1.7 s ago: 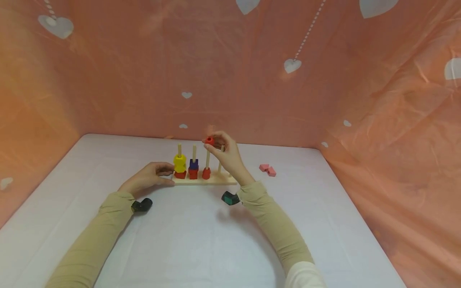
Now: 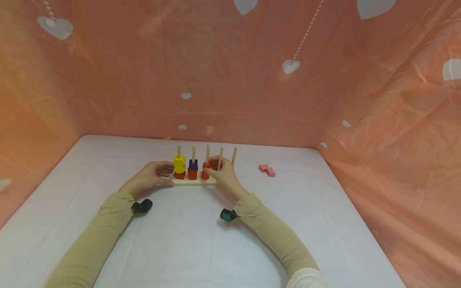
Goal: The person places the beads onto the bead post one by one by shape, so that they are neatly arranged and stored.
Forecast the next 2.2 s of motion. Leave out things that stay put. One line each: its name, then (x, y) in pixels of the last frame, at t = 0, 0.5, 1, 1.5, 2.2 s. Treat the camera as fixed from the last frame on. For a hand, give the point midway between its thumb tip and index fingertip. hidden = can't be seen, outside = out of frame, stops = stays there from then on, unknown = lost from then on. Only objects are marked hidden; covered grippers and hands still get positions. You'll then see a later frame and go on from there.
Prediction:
right hand: (202, 165) (213, 171) (249, 174) (266, 172) (269, 171)

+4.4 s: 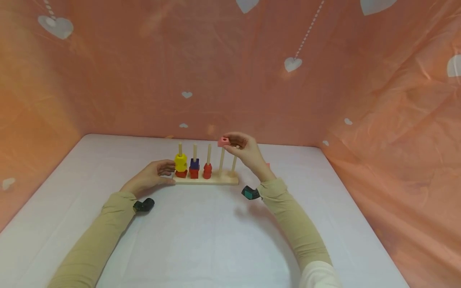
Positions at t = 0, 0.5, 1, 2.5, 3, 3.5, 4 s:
pink trapezoid bead: (224, 142) (222, 158) (219, 173) stops
pink trapezoid bead: (268, 166) (268, 166) (268, 166) (265, 167) (264, 165) (266, 160) (258, 147)
right hand: (222, 142) (218, 158) (217, 173) (263, 169) (261, 164) (261, 160) (256, 147)

